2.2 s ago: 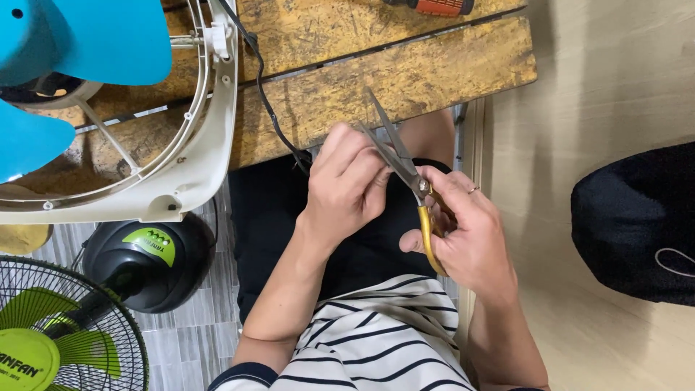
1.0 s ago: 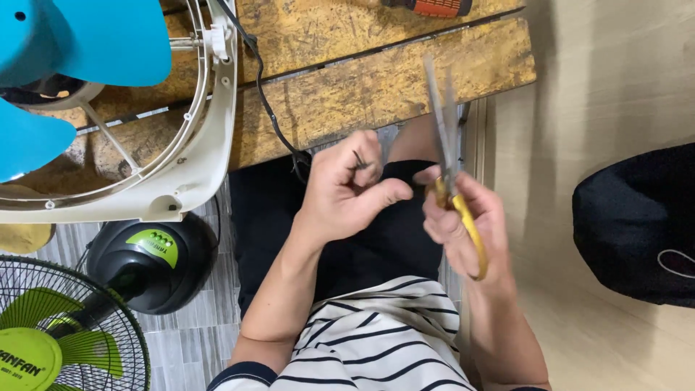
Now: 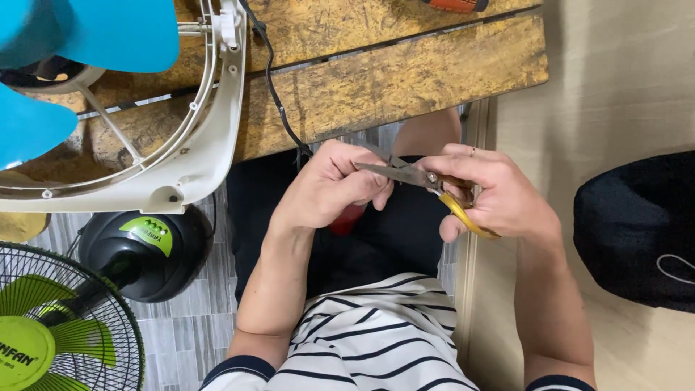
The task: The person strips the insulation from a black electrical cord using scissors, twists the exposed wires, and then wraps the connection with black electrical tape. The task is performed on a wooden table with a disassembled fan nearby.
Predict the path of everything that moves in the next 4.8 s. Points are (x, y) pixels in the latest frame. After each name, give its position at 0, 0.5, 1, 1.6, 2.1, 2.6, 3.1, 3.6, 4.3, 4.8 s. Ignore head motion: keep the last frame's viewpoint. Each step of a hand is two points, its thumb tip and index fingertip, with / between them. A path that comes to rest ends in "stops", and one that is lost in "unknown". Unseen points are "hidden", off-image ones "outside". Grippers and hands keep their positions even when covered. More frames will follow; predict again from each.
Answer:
yellow-handled scissors: (432, 180) (430, 179) (423, 179) (412, 158) (405, 181) (448, 182) (446, 186) (434, 192) (401, 173) (420, 158)
black electrical cord: (389, 163) (388, 154) hidden hidden (360, 146) (368, 141) (390, 143) (393, 140) (355, 135) (327, 132)
left hand: (385, 179)/(383, 206) (382, 171)/(382, 197) (381, 168)/(372, 187) (324, 140)/(343, 182) (348, 148)/(347, 188) (374, 152)/(377, 168) (382, 155)/(385, 143) (385, 147)/(378, 173) (333, 128)/(345, 174) (313, 124)/(341, 155)
right hand: (440, 242)/(417, 165) (430, 241)/(416, 169) (418, 238)/(413, 167) (403, 181)/(405, 174) (411, 247)/(407, 179) (438, 253)/(444, 168) (421, 241)/(467, 169) (401, 246)/(437, 185) (372, 197)/(400, 191) (397, 192)/(427, 161)

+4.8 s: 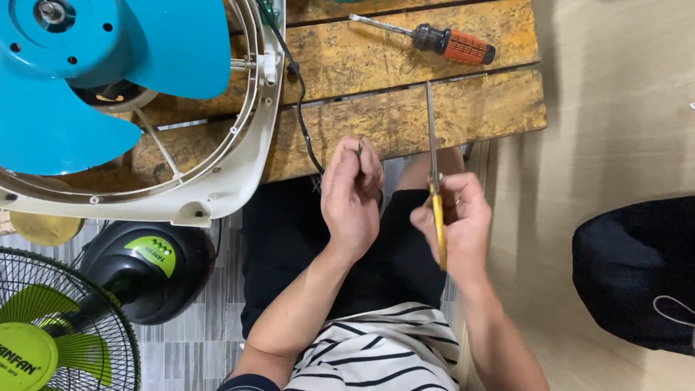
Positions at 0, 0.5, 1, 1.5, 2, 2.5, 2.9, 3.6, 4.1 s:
yellow-handled scissors: (434, 182) (431, 113) (419, 86) (422, 94) stops
black fan cord with red inner wire: (302, 125) (302, 125) (302, 125) (302, 125) (302, 125) (302, 125) (310, 163) (330, 164) (349, 135)
black electrical cord: (359, 152) (396, 134) (393, 170) (421, 162) (367, 217) (407, 242) (414, 277) (348, 262) (337, 228)
left hand: (349, 144)/(369, 172) (403, 140)/(411, 137) (394, 139)/(383, 121) (423, 159)/(415, 148) (379, 245)/(380, 243) (346, 185)/(329, 174) (341, 222)/(351, 212) (338, 234)/(344, 198) (339, 198)/(349, 193)
right hand: (412, 211)/(439, 186) (439, 154)/(453, 114) (433, 123)/(436, 88) (450, 162)/(443, 143) (388, 239)/(388, 240) (453, 259)/(449, 262) (446, 281)/(447, 284) (343, 219)/(342, 225) (356, 205)/(360, 219)

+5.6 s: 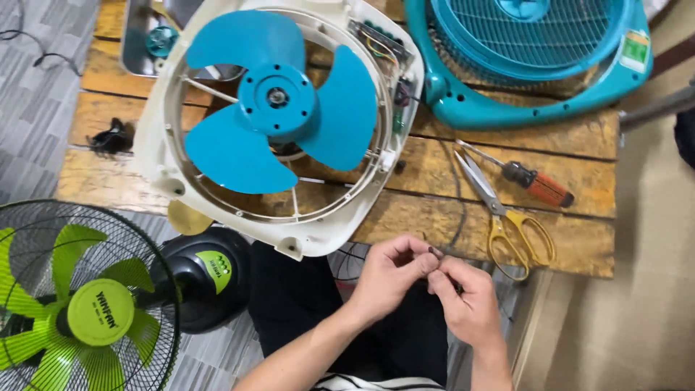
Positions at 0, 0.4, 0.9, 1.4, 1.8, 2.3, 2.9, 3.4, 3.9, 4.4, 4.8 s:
yellow-handled scissors: (496, 207) (496, 207) (496, 207) (496, 207) (496, 207) (504, 202) (526, 295) (466, 268) (472, 244) (473, 244) (494, 233)
black fan cord with red inner wire: (460, 201) (455, 194) (459, 167) (437, 166) (438, 170) (441, 164) stops
black electrical cord: hidden hidden (452, 249) (483, 239) (472, 220) (473, 207) (466, 210) (471, 218) (475, 225) (477, 217) (474, 211)
left hand: (432, 261)/(434, 260) (420, 254)/(422, 264) (439, 231)/(464, 229) (454, 204)/(463, 217) (466, 217)/(464, 232) (455, 205)/(463, 221) (449, 201)/(453, 223) (459, 207)/(449, 231) (468, 212)/(452, 233) (466, 212)/(451, 232) (463, 209)/(464, 223)
right hand: (435, 278)/(431, 287) (423, 280)/(423, 289) (453, 256)/(440, 281) (495, 234)/(482, 225) (500, 200)/(481, 173) (520, 249)/(534, 220) (480, 306)/(497, 274) (452, 307)/(452, 265) (475, 276)/(453, 253) (469, 261)/(455, 259) (480, 257)/(506, 235)

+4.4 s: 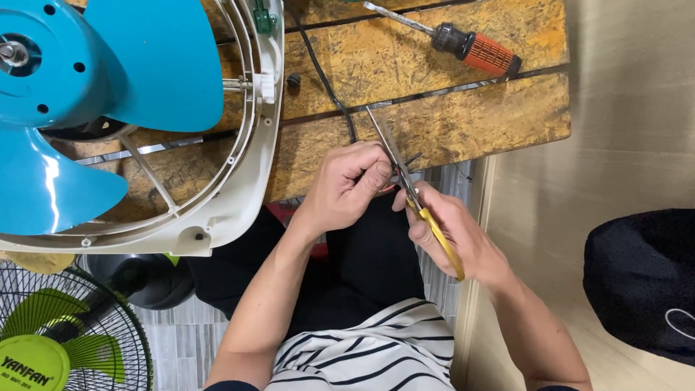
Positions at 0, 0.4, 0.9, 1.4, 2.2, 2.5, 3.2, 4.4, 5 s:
yellow-handled scissors: (413, 195) (438, 154) (427, 111) stops
black fan cord with red inner wire: (332, 96) (329, 95) (329, 95) (329, 94) (324, 91) (323, 89) (326, 96) (318, 87) (315, 89)
black electrical cord: (408, 163) (403, 156) (374, 176) (367, 176) (405, 162) (400, 168) (401, 179) (424, 175) (414, 178)
left hand: (392, 165)/(381, 191) (387, 162)/(394, 173) (370, 155)/(372, 173) (362, 151)/(362, 178) (387, 160)/(393, 158) (383, 169)/(378, 168) (386, 185)/(386, 178) (387, 162)/(388, 166) (386, 166)/(384, 166)
right hand: (412, 226)/(398, 211) (428, 188)/(452, 150) (431, 163)/(439, 126) (368, 177)/(374, 173) (414, 163)/(405, 152) (407, 171)/(401, 160) (408, 176)/(396, 166) (393, 168)/(394, 167) (390, 168)/(386, 168)

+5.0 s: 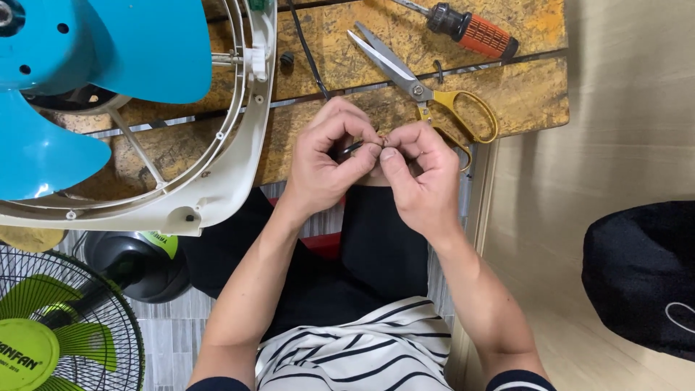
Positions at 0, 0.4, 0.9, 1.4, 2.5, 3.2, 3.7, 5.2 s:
black fan cord with red inner wire: (313, 67) (317, 70) (316, 68) (315, 71) (313, 67) (319, 71) (320, 77) (365, 119)
black electrical cord: (410, 161) (408, 153) (409, 150) (409, 159) (377, 139) (375, 147) (387, 138) (336, 305)
left hand: (383, 147)/(380, 147) (380, 145)/(376, 148) (384, 148)/(382, 140) (387, 159)/(382, 153) (375, 141)/(370, 144) (369, 144)/(365, 142) (376, 148)/(370, 152) (343, 306)/(336, 346)
right hand: (387, 150)/(383, 151) (391, 141)/(391, 147) (391, 139)/(391, 145) (384, 151)/(385, 151) (381, 131)/(377, 136) (378, 135)/(375, 141) (402, 116)/(396, 126) (345, 291)/(344, 304)

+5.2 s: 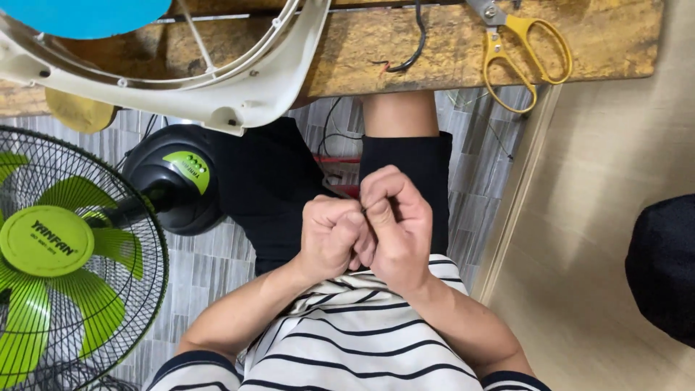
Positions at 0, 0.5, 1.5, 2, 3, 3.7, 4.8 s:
black electrical cord: (364, 210) (373, 195) (370, 164) (373, 164) (376, 179) (416, 173) (398, 125)
left hand: (370, 214)/(355, 256) (366, 202)/(351, 243) (364, 161)/(370, 148) (366, 162)/(367, 165) (367, 174)/(372, 175) (407, 184)/(403, 174) (393, 148)/(399, 149)
right hand: (377, 191)/(372, 209) (409, 176)/(404, 187) (376, 157)/(375, 164) (377, 162)/(377, 162) (382, 169)/(377, 171) (420, 153)/(418, 164) (423, 108)/(400, 130)

